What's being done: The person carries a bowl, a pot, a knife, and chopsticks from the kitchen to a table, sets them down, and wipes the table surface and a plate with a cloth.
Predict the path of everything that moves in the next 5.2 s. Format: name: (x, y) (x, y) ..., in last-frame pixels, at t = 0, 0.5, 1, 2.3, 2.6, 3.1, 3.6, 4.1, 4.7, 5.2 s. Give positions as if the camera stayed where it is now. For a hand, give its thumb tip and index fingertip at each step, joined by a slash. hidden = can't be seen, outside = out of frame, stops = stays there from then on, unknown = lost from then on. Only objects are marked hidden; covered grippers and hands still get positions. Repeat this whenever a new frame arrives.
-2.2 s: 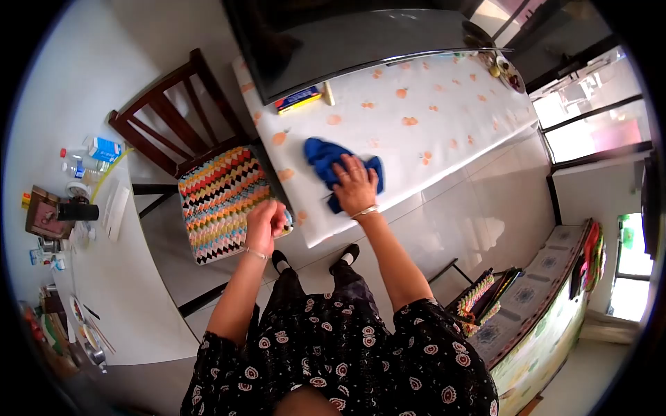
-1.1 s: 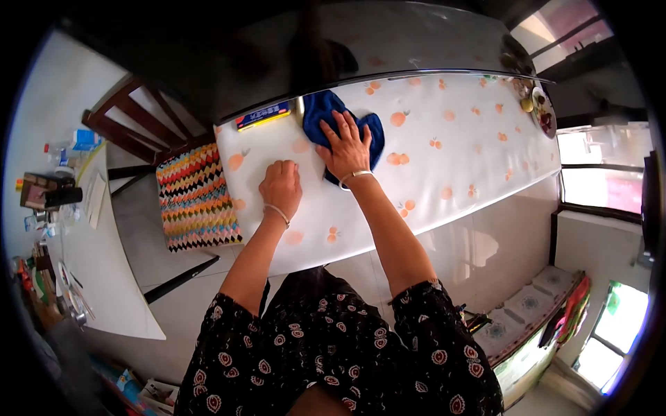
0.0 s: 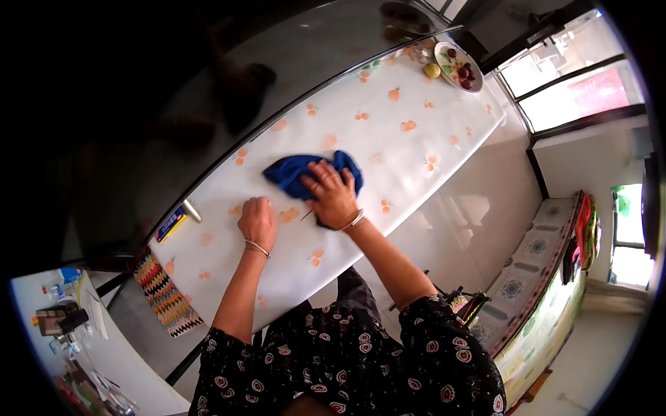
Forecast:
blue cloth: (310, 177) (406, 86) (412, 159) (461, 103) (461, 103) (461, 102) (436, 82) (432, 79) (476, 116) (471, 77)
crumpled white tissue: (425, 53) (425, 53) (425, 53) hidden (421, 55) (429, 78) (407, 93) (434, 91) (446, 101) (427, 136)
yellow round fruit: (432, 71) (432, 71) (432, 71) (432, 71) (432, 71) (432, 71) (401, 77) (393, 76) stops
white enamel bowl of plums: (459, 67) (459, 67) (459, 67) (459, 67) (459, 67) (459, 67) (459, 67) (459, 67) (454, 74) (433, 101)
left hand: (268, 203)/(266, 205) (292, 169)/(289, 169) (290, 170)/(287, 169) (424, 57)/(425, 49) (423, 56)/(422, 57) (433, 74)/(427, 63) (410, 84)/(403, 68) (436, 81)/(426, 69) (444, 85)/(440, 82) (424, 118)/(418, 113)
right hand: (311, 201)/(307, 177) (388, 97)/(397, 82) (409, 182)/(409, 160) (459, 115)/(460, 101) (459, 115)/(460, 101) (459, 114)/(460, 101) (430, 94)/(431, 80) (425, 93)/(425, 78) (471, 126)/(474, 112) (463, 76)/(467, 68)

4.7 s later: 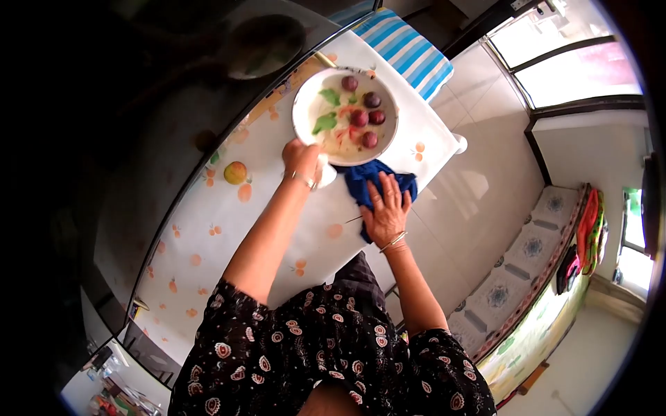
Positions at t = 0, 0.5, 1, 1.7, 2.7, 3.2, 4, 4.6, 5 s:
blue cloth: (377, 187) (384, 106) (356, 77) (441, 156) (484, 239) (517, 212) (548, 177) (569, 133) (573, 123)
crumpled white tissue: (326, 173) (270, 256) (271, 262) (285, 297) (508, 253) (547, 196) (577, 138) (585, 89) (590, 84)
white enamel bowl of plums: (344, 115) (292, 193) (291, 200) (290, 196) (290, 196) hidden hidden hidden hidden
left hand: (320, 148)/(317, 140) (271, 230)/(270, 217) (269, 237)/(266, 225) (290, 262)/(291, 264) (484, 244)/(483, 235) (525, 198)/(524, 199) (560, 132)/(557, 129) (571, 88)/(571, 88) (579, 84)/(578, 84)
right hand: (365, 208)/(371, 182) (368, 109)/(378, 89) (334, 83)/(345, 64) (425, 169)/(439, 156) (489, 233)/(489, 228) (522, 208)/(520, 205) (551, 175)/(550, 173) (572, 133)/(569, 133) (576, 121)/(573, 122)

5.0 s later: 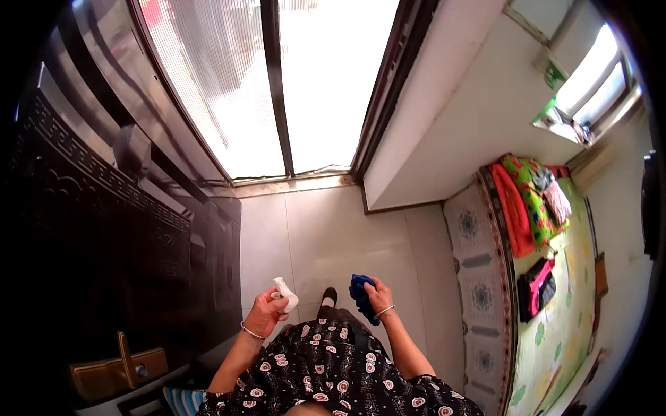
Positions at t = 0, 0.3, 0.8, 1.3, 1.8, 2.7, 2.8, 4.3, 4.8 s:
blue cloth: (362, 296) (349, 232) (302, 152) (307, 104) (295, 69) (366, 48) stops
crumpled white tissue: (285, 294) (272, 251) (242, 136) (283, 53) (293, 35) (345, 23) (348, 30) (408, 56) (428, 71)
striped mesh door curtain panel: (331, 83) (331, 83) (331, 83) (348, 15) (327, 10) (391, 49) (395, 48) (376, 47) (382, 54)
left hand: (285, 301)/(285, 293) (274, 251)/(272, 244) (244, 139)/(245, 131) (281, 57)/(284, 46) (292, 37)/(295, 30) (345, 24)/(347, 21) (348, 30)/(351, 28) (408, 54)/(410, 56) (415, 79)/(416, 83)
right hand: (365, 283)/(366, 279) (351, 223)/(353, 223) (303, 147)/(308, 145) (309, 102)/(311, 100) (296, 67)/(297, 65) (371, 45)/(382, 41) (375, 46)/(387, 43) (362, 41)/(375, 44) (366, 41)/(374, 46)

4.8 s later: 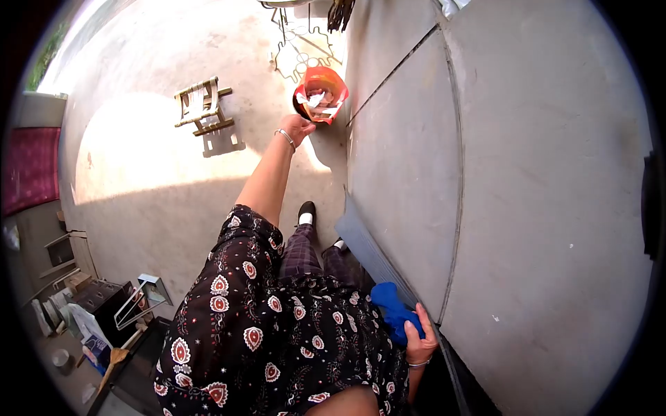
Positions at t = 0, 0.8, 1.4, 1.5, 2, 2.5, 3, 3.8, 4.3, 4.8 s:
blue cloth: (395, 311) (398, 310) (415, 328) (421, 342) (406, 371) (449, 380) (472, 383) (518, 368) (539, 345) (538, 337)
striped mesh door curtain panel: (369, 255) (382, 262) (495, 412) (508, 413) (527, 379) (548, 310) (533, 316) hidden hidden hidden
left hand: (304, 123)/(303, 118) (340, 200)/(341, 196) (393, 346)/(394, 347) (408, 387)/(407, 387) (460, 385)/(478, 384) (532, 331)/(546, 323) (549, 311)/(558, 303) (546, 298)/(545, 295) (555, 283)/(554, 282) (545, 301)/(544, 301)
right hand: (407, 322)/(419, 305) (413, 324)/(421, 309) (425, 334)/(430, 323) (429, 348)/(436, 336) (414, 370)/(420, 365) (451, 386)/(456, 379) (470, 393)/(477, 384) (519, 373)/(524, 365) (539, 352)/(542, 343) (538, 343)/(540, 335)

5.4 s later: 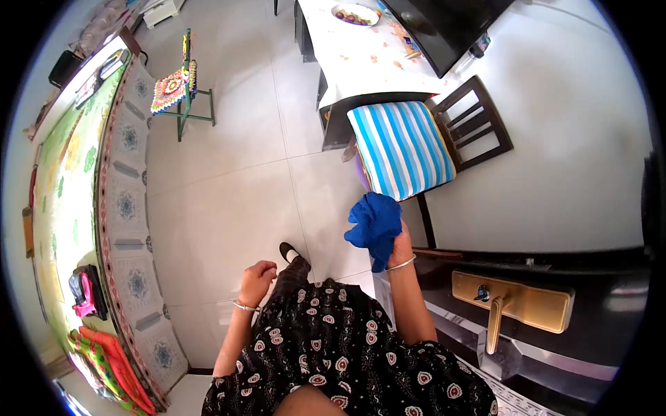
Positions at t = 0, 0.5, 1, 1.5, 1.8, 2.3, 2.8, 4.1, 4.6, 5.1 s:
blue cloth: (375, 227) (347, 152) (361, 88) (404, 84) (431, 115) (362, 85) (371, 90) (306, 19) (316, 32) (303, 7)
left hand: (272, 270)/(275, 267) (243, 208)/(247, 207) (269, 143)/(273, 144) (292, 116)/(294, 119) (292, 122)/(294, 126) (296, 106)/(298, 109) (278, 103)/(279, 106) (222, 118)/(225, 120) (234, 85)/(237, 87) (235, 64)/(237, 66)
right hand: (394, 211)/(375, 202) (366, 136)/(354, 131) (368, 77)/(366, 79) (417, 75)/(414, 86) (427, 103)/(435, 104) (380, 73)/(379, 83) (379, 75)/(378, 88) (305, 24)/(305, 21) (308, 42)/(307, 38) (296, 13)/(297, 12)

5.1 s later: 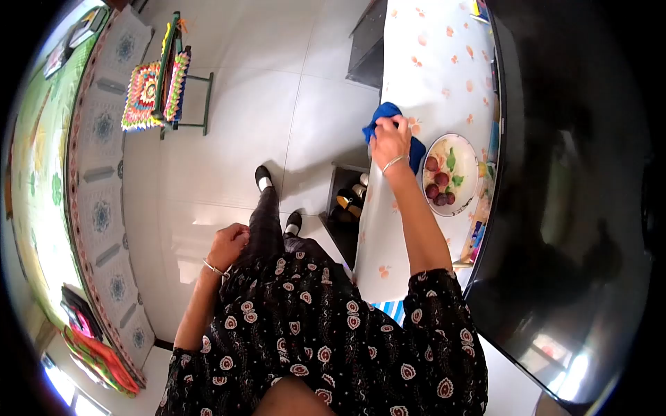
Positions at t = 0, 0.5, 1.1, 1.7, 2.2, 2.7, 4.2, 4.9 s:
blue cloth: (393, 133) (384, 101) (397, 114) (406, 53) (408, 0) (405, 26) (408, 17) (407, 18)
left hand: (244, 236)/(247, 232) (317, 129)/(322, 123) (400, 122)/(381, 107) (401, 45)/(401, 41) outside (402, 27)/(394, 27) (406, 15)/(394, 12) (405, 16)/(394, 12)
right hand: (375, 140)/(379, 135) (378, 121)/(381, 111) (420, 102)/(421, 91) (442, 68)/(448, 63) (442, 44)/(453, 41) (442, 42)/(452, 40) outside outside

